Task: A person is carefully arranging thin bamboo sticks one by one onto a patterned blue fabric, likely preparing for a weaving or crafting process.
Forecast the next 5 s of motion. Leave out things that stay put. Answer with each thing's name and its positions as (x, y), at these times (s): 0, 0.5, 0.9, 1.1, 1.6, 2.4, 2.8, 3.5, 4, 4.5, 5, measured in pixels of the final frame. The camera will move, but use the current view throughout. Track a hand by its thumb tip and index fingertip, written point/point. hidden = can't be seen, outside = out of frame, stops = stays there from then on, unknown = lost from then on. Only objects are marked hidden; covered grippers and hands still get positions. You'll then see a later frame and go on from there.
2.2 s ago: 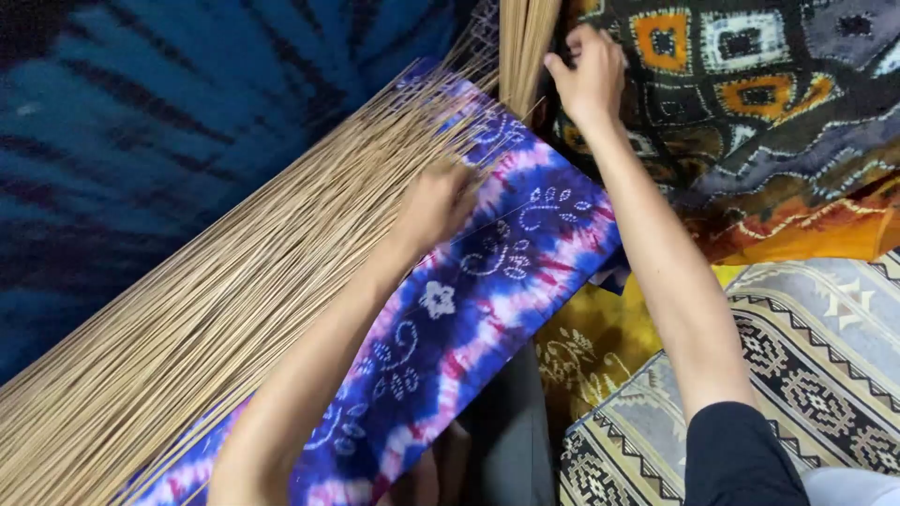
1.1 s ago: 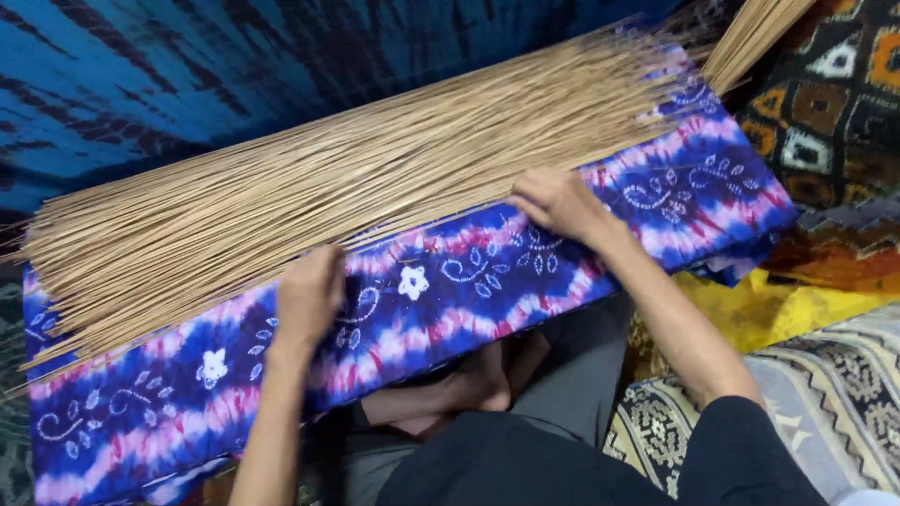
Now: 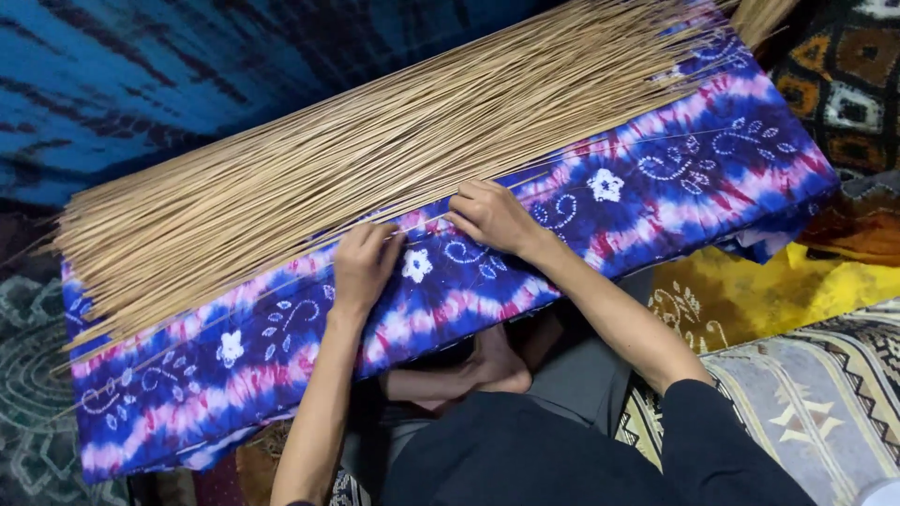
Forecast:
thin bamboo stick: (330, 247) (303, 290) (302, 294) (307, 288) (372, 284) (401, 280) (470, 241) (323, 279) (288, 321) (296, 326) (293, 334)
left hand: (400, 237)/(397, 230) (414, 234)/(415, 233) (415, 238)/(415, 237) (396, 247)/(398, 244) (279, 304)/(269, 338) (326, 309)/(318, 324) (108, 388)/(141, 405) (429, 257)/(424, 238) (371, 283)/(371, 282) (357, 302)/(358, 303) (417, 288)/(418, 288)
right hand: (447, 215)/(456, 211) (452, 220)/(460, 215) (462, 215)/(472, 213) (502, 189)/(522, 191) (595, 168)/(621, 196) (534, 210)/(567, 213) (634, 176)/(668, 186) (439, 245)/(446, 241) (488, 236)/(492, 234) (535, 227)/(525, 218) (522, 235)/(510, 229)

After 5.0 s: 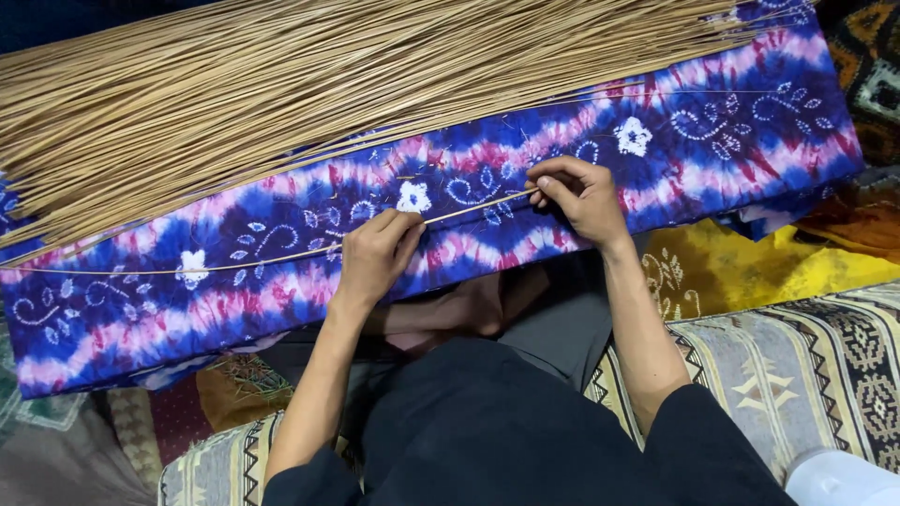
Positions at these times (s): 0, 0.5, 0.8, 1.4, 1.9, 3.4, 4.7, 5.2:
thin bamboo stick: (274, 260) (274, 260) (277, 259) (262, 262) (303, 275) (276, 257) (295, 246) (338, 240)
left hand: (419, 225)/(421, 225) (417, 220)/(419, 223) (419, 220)/(420, 222) (421, 220)/(424, 221) (428, 233)/(428, 225) (429, 226)/(430, 222) (461, 211)/(465, 210) (435, 217)/(437, 216)
right hand: (542, 179)/(530, 170) (544, 187)/(535, 169) (535, 191)/(537, 147) (487, 210)/(497, 173) (492, 246)/(475, 235) (570, 189)/(554, 183) (532, 194)/(532, 192) (549, 192)/(545, 188)

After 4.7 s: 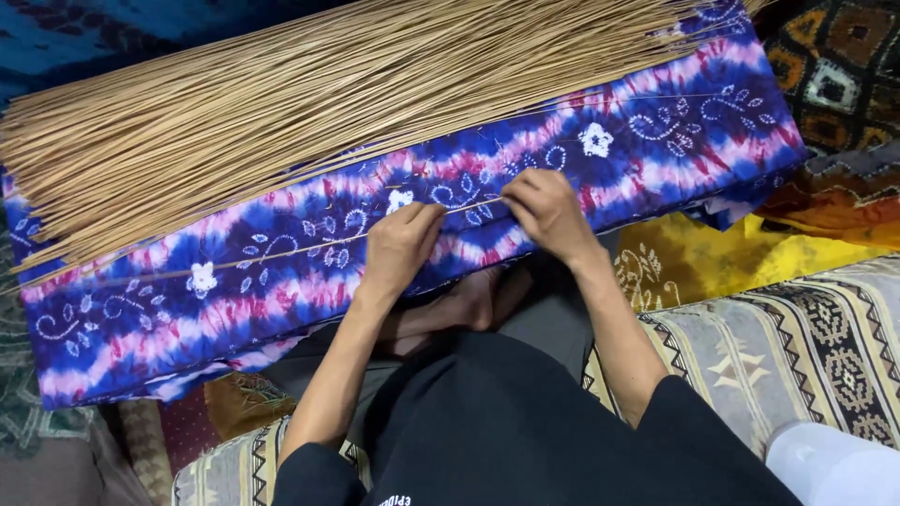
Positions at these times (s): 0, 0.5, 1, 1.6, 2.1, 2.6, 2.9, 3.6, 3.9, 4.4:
thin bamboo stick: (288, 253) (327, 246) (377, 235) (429, 223) (438, 225) (454, 230) (448, 225) (455, 223) (485, 222) (495, 213)
left hand: (438, 214)/(442, 213) (415, 221)/(416, 220) (410, 228)/(414, 225) (408, 231)/(411, 230) (417, 235)/(419, 233) (423, 237)/(426, 238) (400, 240)/(403, 241) (401, 244)/(404, 241) (426, 241)/(428, 237) (418, 238)/(418, 236)
right hand: (505, 198)/(504, 195) (520, 194)/(516, 191) (511, 200)/(510, 198) (512, 203)/(509, 202) (478, 216)/(478, 216) (455, 236)/(461, 239) (484, 219)/(484, 219) (473, 221)/(473, 221) (447, 240)/(452, 240) (446, 236)/(449, 233)

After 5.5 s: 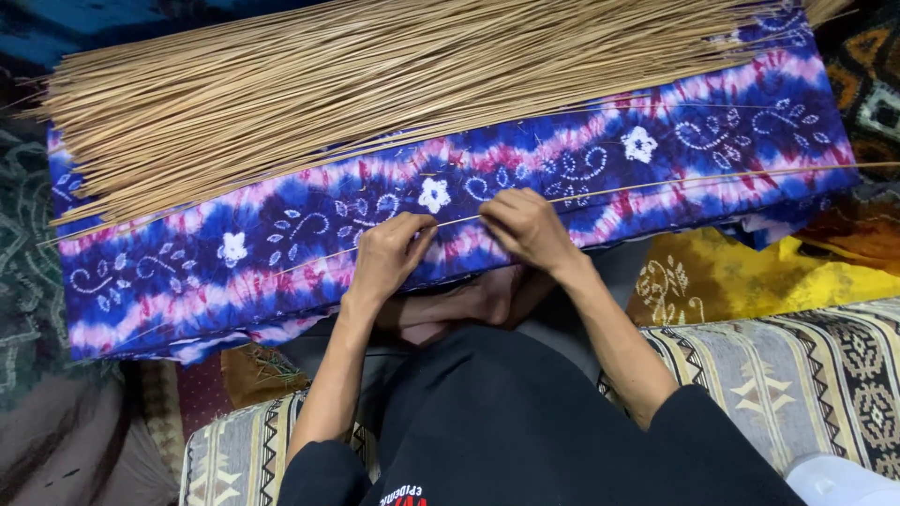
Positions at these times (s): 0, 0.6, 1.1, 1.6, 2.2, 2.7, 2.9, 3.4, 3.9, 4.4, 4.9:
left hand: (430, 229)/(433, 225) (404, 238)/(407, 232) (385, 242)/(388, 240) (381, 245)/(382, 242) (383, 242)/(386, 236) (316, 252)/(318, 247) (251, 266)/(251, 263) (153, 267)/(170, 282) (392, 259)/(391, 230) (378, 254)/(378, 242) (376, 245)/(381, 241)
right hand: (483, 217)/(483, 216) (453, 233)/(455, 232) (473, 227)/(474, 224) (459, 229)/(463, 229) (434, 228)/(440, 231) (441, 219)/(443, 222) (449, 216)/(451, 217) (432, 230)/(432, 229) (418, 236)/(421, 241) (443, 229)/(444, 234) (457, 227)/(460, 231)

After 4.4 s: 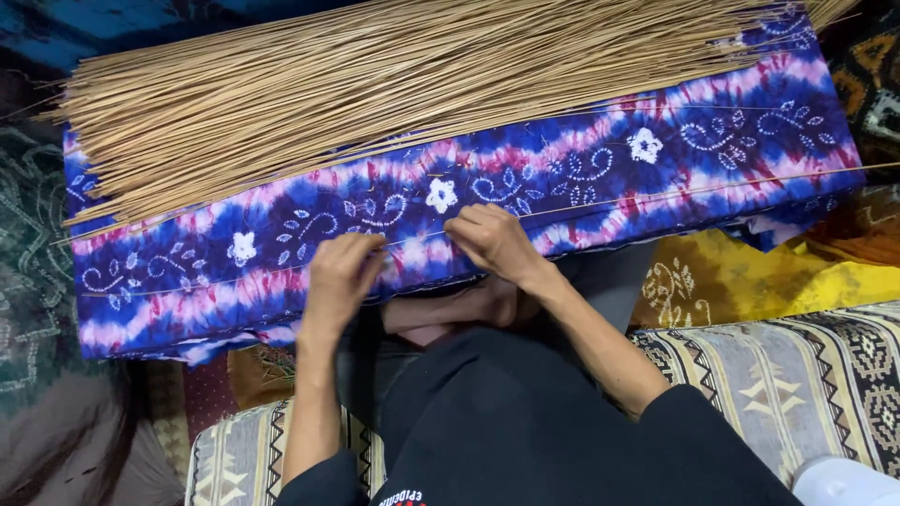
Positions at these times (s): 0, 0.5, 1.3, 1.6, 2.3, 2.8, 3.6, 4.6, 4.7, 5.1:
thin bamboo stick: (520, 216) (515, 219) (463, 232) (448, 234) (418, 237) (378, 245) (337, 252) (363, 254) (382, 249) (408, 245)
left hand: (386, 254)/(386, 242) (384, 246)/(389, 241) (417, 244)/(424, 241) (423, 244)/(428, 238) (423, 241)/(430, 237) (424, 239)/(429, 234) (414, 238)/(419, 234) (425, 243)/(429, 241) (455, 238)/(458, 238) (417, 247)/(420, 244)
right hand: (451, 231)/(452, 235) (464, 228)/(468, 232) (457, 236)/(458, 236) (464, 237)/(465, 236) (469, 233)/(468, 229) (472, 229)/(473, 227) (495, 218)/(495, 216) (648, 156)/(640, 143) (533, 221)/(529, 194) (536, 218)/(537, 217)

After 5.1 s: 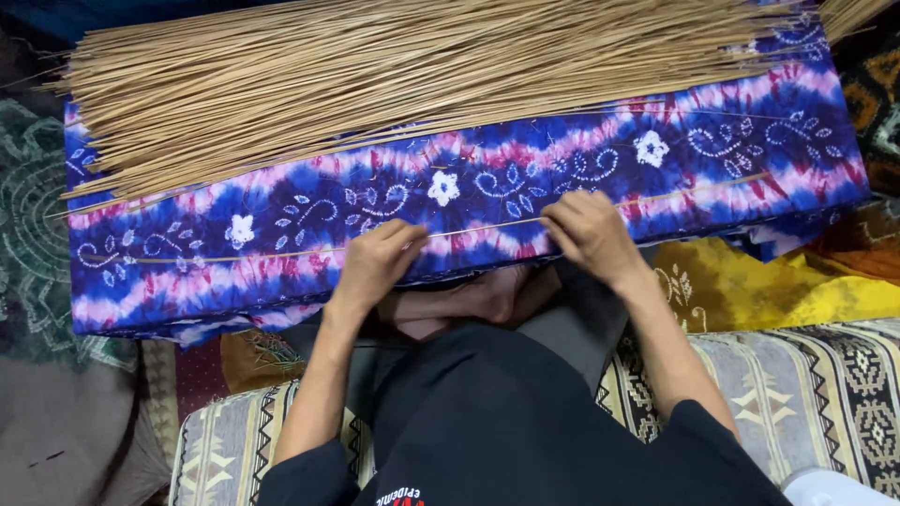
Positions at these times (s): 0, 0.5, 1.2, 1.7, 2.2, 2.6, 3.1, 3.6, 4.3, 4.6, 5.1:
thin bamboo stick: (415, 238) (464, 237) (430, 231) stops
thin bamboo stick: hidden hidden hidden hidden (310, 151) (315, 149) (287, 164) (288, 161) (289, 212) (297, 212) (307, 213)
left hand: (423, 240)/(427, 237) (355, 258)/(355, 258) (438, 150)/(442, 137) (446, 141)/(452, 136) (445, 140)/(446, 137) (447, 139)/(448, 134) (441, 129)/(433, 121) (432, 134)/(430, 123) (439, 187)/(443, 180) (447, 183)/(452, 183) (450, 189)/(453, 188)
right hand: (544, 217)/(546, 216) (601, 217)/(604, 214) (514, 126)/(512, 117) (510, 126)/(513, 120) (506, 136)/(512, 130) (503, 125)/(509, 122) (500, 120)/(512, 117) (498, 122)/(510, 120) (489, 167)/(496, 167) (524, 169)/(522, 164) (542, 175)/(537, 170)

